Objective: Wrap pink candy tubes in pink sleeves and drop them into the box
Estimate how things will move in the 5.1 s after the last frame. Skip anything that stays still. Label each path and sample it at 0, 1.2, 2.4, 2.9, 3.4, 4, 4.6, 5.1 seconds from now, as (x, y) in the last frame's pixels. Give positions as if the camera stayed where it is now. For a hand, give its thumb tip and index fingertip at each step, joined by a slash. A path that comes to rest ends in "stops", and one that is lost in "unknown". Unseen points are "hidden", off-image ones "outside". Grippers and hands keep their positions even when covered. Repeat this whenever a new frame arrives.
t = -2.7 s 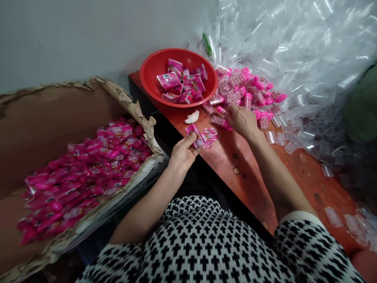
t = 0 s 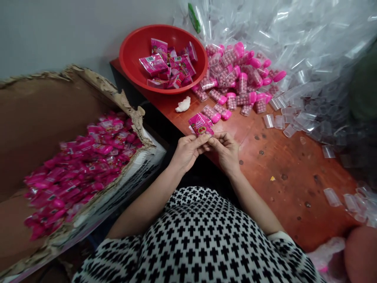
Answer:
pink-capped candy tube: (211, 114) (211, 114) (212, 136) (209, 143) (210, 140) (212, 137) (214, 148) (207, 139)
pink printed sleeve: hidden (203, 135) (191, 127) (199, 122) (203, 118) (206, 119) (217, 134) (205, 122)
left hand: (211, 137)/(209, 140) (202, 131)/(205, 130) (188, 118)/(189, 122) (201, 120)/(200, 125) (210, 122)/(209, 130) (217, 130)/(216, 133) (220, 145)/(214, 151) (212, 130)/(212, 135)
right hand: (209, 139)/(213, 138) (209, 129)/(213, 121) (215, 138)/(221, 139) (210, 145)/(215, 145) (211, 142)/(215, 143) (211, 143)/(217, 144) (225, 125)/(224, 120) (224, 127)/(225, 127)

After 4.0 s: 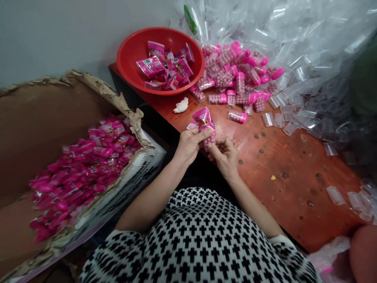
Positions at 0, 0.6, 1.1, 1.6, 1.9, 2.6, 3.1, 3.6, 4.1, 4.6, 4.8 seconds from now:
pink-capped candy tube: (209, 137) (211, 148) (204, 140) (207, 138) (210, 140) (211, 140) (207, 135) (133, 122) hidden hidden hidden
pink printed sleeve: (203, 119) (215, 134) (202, 122) (201, 120) (206, 123) (206, 121) (203, 124) (127, 118) hidden hidden hidden
left hand: (214, 130)/(213, 133) (218, 144)/(212, 151) (209, 130)/(210, 135) (211, 129)/(210, 134) (215, 134)/(213, 138) (211, 129)/(212, 137) (209, 132)/(210, 136) (128, 129)/(154, 127) (188, 111)/(183, 99) (202, 129)/(202, 123) (201, 127)/(202, 122)
right hand: (209, 143)/(215, 144) (221, 124)/(221, 119) (221, 127)/(223, 127) (207, 147)/(212, 145) (211, 145)/(214, 144) (213, 143)/(216, 143) (212, 144)/(213, 139) (199, 138)/(204, 136) (212, 137)/(213, 141) (211, 136)/(213, 141) (209, 131)/(211, 134)

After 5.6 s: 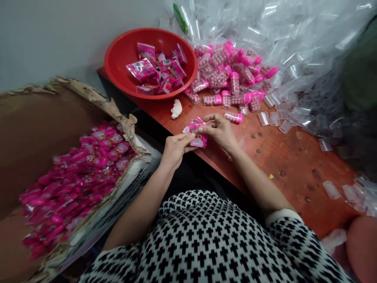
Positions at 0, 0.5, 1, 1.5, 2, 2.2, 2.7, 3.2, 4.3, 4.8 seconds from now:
pink-capped candy tube: (233, 117) (236, 116) (228, 128) (229, 130) (205, 138) (205, 136) (203, 133) (202, 131) (124, 113) hidden
pink printed sleeve: (198, 135) (188, 138) (192, 134) (187, 124) (189, 122) (191, 119) (195, 115) (198, 112) (121, 112) hidden
left hand: (196, 134)/(197, 137) (188, 140)/(186, 142) (190, 134)/(190, 135) (185, 125)/(184, 126) (190, 121)/(191, 125) (197, 120)/(194, 126) (203, 122)/(201, 131) (207, 121)/(204, 128) (126, 122)/(156, 120) (202, 134)/(205, 130)
right hand: (196, 128)/(203, 122) (211, 118)/(214, 111) (233, 130)/(233, 127) (228, 131)/(227, 134) (206, 144)/(205, 140) (208, 141)/(204, 140) (206, 139)/(202, 139) (204, 138)/(201, 138) (210, 131)/(212, 133) (218, 130)/(218, 135)

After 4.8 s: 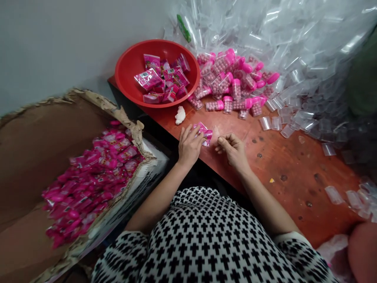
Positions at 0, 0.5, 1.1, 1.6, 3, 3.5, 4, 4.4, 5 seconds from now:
pink-capped candy tube: (214, 105) (214, 105) (221, 103) (213, 120) (203, 140) (203, 137) hidden hidden hidden
pink printed sleeve: (201, 133) (203, 133) (188, 135) (183, 131) (195, 122) (199, 128) hidden hidden hidden
left hand: (205, 139)/(207, 135) (205, 136)/(204, 133) (189, 131)/(185, 138) (178, 128)/(180, 129) (205, 133)/(201, 141) (206, 136)/(206, 140) (166, 131)/(170, 124) (197, 135)/(197, 131) (205, 138)/(204, 143)
right hand: (219, 137)/(220, 141) (205, 132)/(210, 124) (206, 109)/(212, 108) (207, 124)/(213, 124) (200, 143)/(204, 143) (204, 144)/(209, 139) (208, 137)/(212, 140) (207, 136)/(209, 138) (203, 133)/(205, 127)

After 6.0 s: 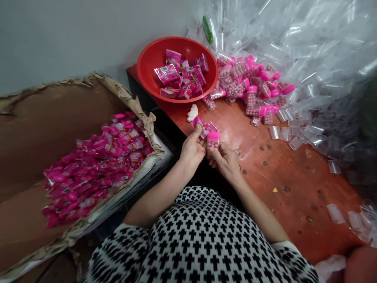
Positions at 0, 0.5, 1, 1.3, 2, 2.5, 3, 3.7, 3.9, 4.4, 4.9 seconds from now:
pink-capped candy tube: (213, 144) (213, 142) (216, 143) (218, 141) (198, 121) hidden hidden hidden hidden hidden hidden
pink printed sleeve: (200, 127) (207, 123) (212, 122) (217, 124) (193, 118) hidden hidden hidden hidden hidden hidden
pink-capped candy tube: (256, 120) (256, 120) (256, 120) (256, 120) (256, 120) (256, 120) (256, 120) (246, 115) (238, 118) (235, 121) (233, 136)
pink printed sleeve: hidden hidden hidden hidden hidden (207, 132) (212, 131) (208, 134) (204, 134) (201, 129) (222, 138)
pink-capped candy tube: hidden hidden (258, 111) (258, 111) (258, 111) (258, 111) (258, 111) (243, 105) (239, 104) (236, 110) (236, 110)
left hand: (199, 123)/(201, 128) (211, 123)/(208, 130) (218, 132)/(214, 140) (223, 136)/(219, 141) (201, 130)/(204, 133) (207, 136)/(210, 131) (210, 132)/(208, 123) (209, 130)/(206, 134) (204, 131)/(204, 132) (202, 124)/(200, 128) (225, 136)/(220, 141)
right hand: (209, 148)/(210, 151) (209, 146)/(209, 150) (213, 145)/(210, 149) (214, 142)/(213, 148) (219, 139)/(221, 137) (223, 137)/(223, 142) (219, 128)/(222, 124) (248, 111)/(249, 107) (243, 117)/(239, 111) (231, 126)/(235, 130) (215, 152)/(237, 120)

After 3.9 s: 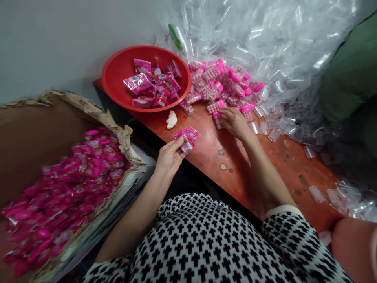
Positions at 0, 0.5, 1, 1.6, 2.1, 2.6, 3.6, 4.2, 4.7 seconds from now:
pink-capped candy tube: (218, 119) (214, 123) (210, 139) (212, 140) (211, 142) (211, 142) (198, 147) (199, 148) (201, 144)
pink printed sleeve: (184, 141) (181, 136) (200, 143) (186, 137) (182, 135) (181, 135) (185, 132) (193, 127) (195, 126)
left hand: (184, 137)/(184, 138) (180, 130)/(179, 135) (202, 141)/(200, 145) (183, 134)/(184, 137) (177, 132)/(178, 136) (176, 132)/(178, 134) (188, 132)/(189, 135) (199, 135)/(197, 141) (203, 136)/(202, 141)
right hand: (223, 118)/(218, 112) (212, 129)/(216, 132) (197, 157)/(211, 123) (201, 151)/(207, 127) (209, 153)/(215, 125) (207, 147)/(212, 149) (196, 155)/(200, 154) (197, 153)/(201, 153) (198, 152)/(202, 153)

